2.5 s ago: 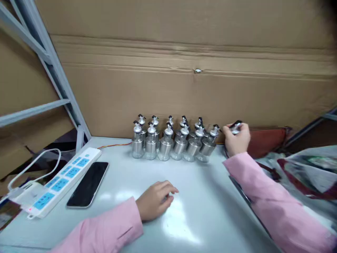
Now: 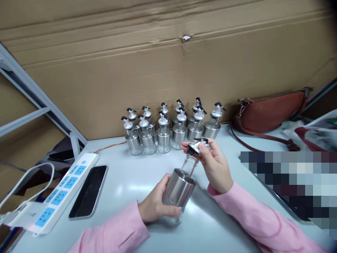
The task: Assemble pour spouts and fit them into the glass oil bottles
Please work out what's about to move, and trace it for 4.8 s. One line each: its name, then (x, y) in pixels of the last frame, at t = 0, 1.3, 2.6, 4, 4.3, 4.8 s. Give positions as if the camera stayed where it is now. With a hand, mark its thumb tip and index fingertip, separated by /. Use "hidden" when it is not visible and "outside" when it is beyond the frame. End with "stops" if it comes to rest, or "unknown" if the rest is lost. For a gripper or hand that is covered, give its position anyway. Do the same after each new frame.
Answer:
glass oil bottle with steel sleeve and spout: (180, 188) (178, 189) (215, 136) (210, 130) stops
left hand: (184, 215)/(182, 183) (184, 214)/(181, 178) (182, 204)/(184, 183) (151, 139)/(153, 133) (108, 125)/(117, 123) (126, 127)/(132, 129)
right hand: (201, 142)/(199, 144) (192, 155)/(187, 152) (209, 139)/(214, 123) (209, 132)/(204, 130) (233, 101)/(222, 107) (210, 112)/(207, 114)

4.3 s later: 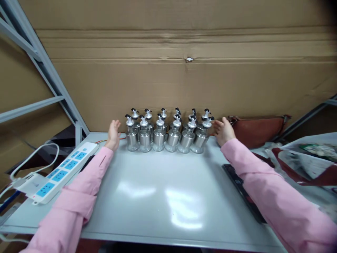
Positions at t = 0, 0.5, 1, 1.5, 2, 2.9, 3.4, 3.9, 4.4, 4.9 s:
glass oil bottle with steel sleeve: (132, 139) (133, 139) (133, 139) (133, 139) (133, 139) (133, 139) (133, 139) (133, 139) (133, 143) (147, 159)
silver pour spout with black stopper: (130, 122) (130, 121) (131, 121) (131, 121) (131, 121) (131, 121) (131, 121) (130, 122) (130, 127) (146, 142)
black plastic spout lever: (128, 116) (128, 116) (129, 116) (129, 116) (129, 116) (129, 116) (129, 116) (128, 116) (128, 121) (144, 137)
left hand: (114, 119)/(121, 119) (129, 124)/(133, 127) (123, 135)/(124, 134) (157, 166)/(156, 171) (161, 176)/(159, 182) (165, 182)/(161, 187) (138, 149)/(140, 153) (136, 145)/(125, 136) (138, 149)/(130, 142) (155, 168)/(149, 154)
right hand: (224, 116)/(215, 120) (204, 123)/(202, 124) (215, 129)/(214, 130) (172, 170)/(172, 169) (161, 180)/(165, 183) (163, 187)/(167, 191) (170, 172)/(169, 173) (172, 174)/(172, 176) (174, 171)/(177, 176) (174, 165)/(175, 171)

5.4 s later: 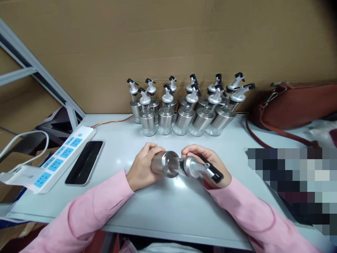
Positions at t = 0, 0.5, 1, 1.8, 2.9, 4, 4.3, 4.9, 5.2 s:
glass oil bottle with steel sleeve: (163, 164) (163, 161) (165, 162) (165, 167) hidden (134, 121) stops
silver pour spout with black stopper: (194, 167) (197, 165) (200, 166) (206, 178) (211, 150) (183, 160) (173, 163) (171, 184) (171, 180)
black plastic spout lever: (213, 172) (214, 168) (216, 169) (226, 187) hidden (195, 159) (183, 162) (178, 180) (183, 181)
left hand: (165, 170)/(167, 151) (156, 163)/(163, 149) (156, 164)/(164, 151) (158, 173)/(168, 159) unknown
right hand: (189, 152)/(185, 156) (183, 175)/(184, 153) (196, 156)/(201, 175) (209, 176)/(208, 181) (208, 137)/(205, 155) (182, 158)/(180, 162) (173, 170)/(179, 166) (169, 176)/(183, 182) (179, 165)/(183, 183)

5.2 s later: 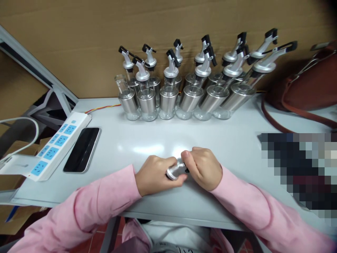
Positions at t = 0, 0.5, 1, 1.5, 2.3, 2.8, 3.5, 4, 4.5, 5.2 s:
silver pour spout with black stopper: (175, 170) (175, 174) (170, 164) (169, 163) (166, 160) (165, 160) stops
black plastic spout lever: (186, 169) (201, 145) (193, 139) (194, 135) (193, 134) (192, 134) (192, 133) (188, 133) stops
small black spout tip cap: hidden (186, 167) (180, 156) (180, 157) (177, 156) (174, 156) (175, 158) (174, 157) (173, 155) (173, 158)
left hand: (183, 176)/(172, 175) (187, 183)/(171, 175) (181, 169)/(174, 158) (180, 167)/(166, 163) (173, 159)/(175, 156) (172, 160)/(173, 157) (174, 161)/(175, 159) (174, 160)/(174, 158) (173, 158)/(173, 156) (171, 160)/(171, 159)
right hand: (182, 152)/(187, 170) (193, 134)/(189, 141) (202, 135)/(196, 135) (203, 136)/(192, 135) (198, 137)/(192, 136) (196, 138)/(191, 135) (195, 139)/(189, 135) (197, 138)/(187, 136) (195, 138)/(190, 136) (199, 136)/(191, 135)

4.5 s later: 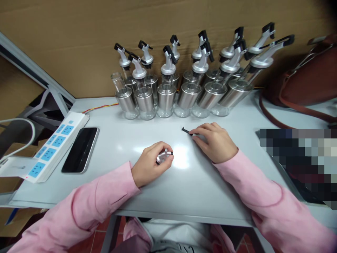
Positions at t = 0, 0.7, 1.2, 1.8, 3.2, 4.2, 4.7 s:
silver pour spout with black stopper: (163, 157) (162, 159) (164, 155) (166, 156) (168, 158) (167, 163) (166, 161)
small black spout tip cap: (172, 153) (171, 156) (173, 153) (175, 152) (175, 157) (176, 161) (177, 157)
left hand: (171, 156)/(172, 154) (170, 158)/(170, 157) (171, 156)/(172, 155) (172, 158)/(173, 152) (173, 160)/(177, 158) (174, 163)/(176, 163) (176, 160)/(174, 162)
right hand: (194, 136)/(188, 134) (198, 134)/(189, 133) (176, 154)/(175, 155) (174, 154)/(174, 159) (174, 158)/(173, 160) (176, 161)/(176, 165) (177, 152)/(179, 158)

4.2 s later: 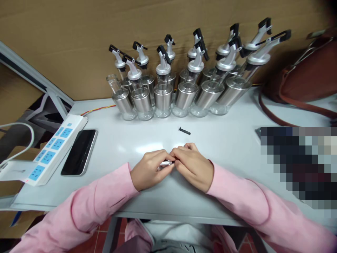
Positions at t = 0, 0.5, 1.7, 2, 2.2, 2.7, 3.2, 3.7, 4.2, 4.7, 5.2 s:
silver pour spout with black stopper: (165, 164) (164, 162) (164, 165) (164, 165) (164, 166) (167, 160) (173, 150) (175, 147) (174, 155) (172, 164) (169, 166)
small black spout tip cap: (173, 162) (175, 158) (186, 149) (186, 149) (186, 149) (186, 149) (186, 149) hidden hidden hidden hidden
left hand: (172, 164)/(174, 164) (174, 161)/(172, 163) (173, 164)/(172, 164) (173, 164)/(172, 163) (171, 164)/(172, 162) (173, 161)/(175, 159) (170, 156)/(172, 154) (166, 153)/(166, 151) (180, 168)/(176, 147) (181, 179)/(174, 154) (179, 182)/(170, 164)
right hand: (174, 162)/(174, 166) (175, 153)/(177, 159) (197, 135)/(187, 135) (200, 135)/(191, 136) (200, 134)/(194, 136) (200, 133)/(189, 130) (189, 139)/(185, 137) (179, 151)/(176, 144) (174, 159)/(183, 160) (174, 169)/(184, 165) (175, 173)/(184, 171)

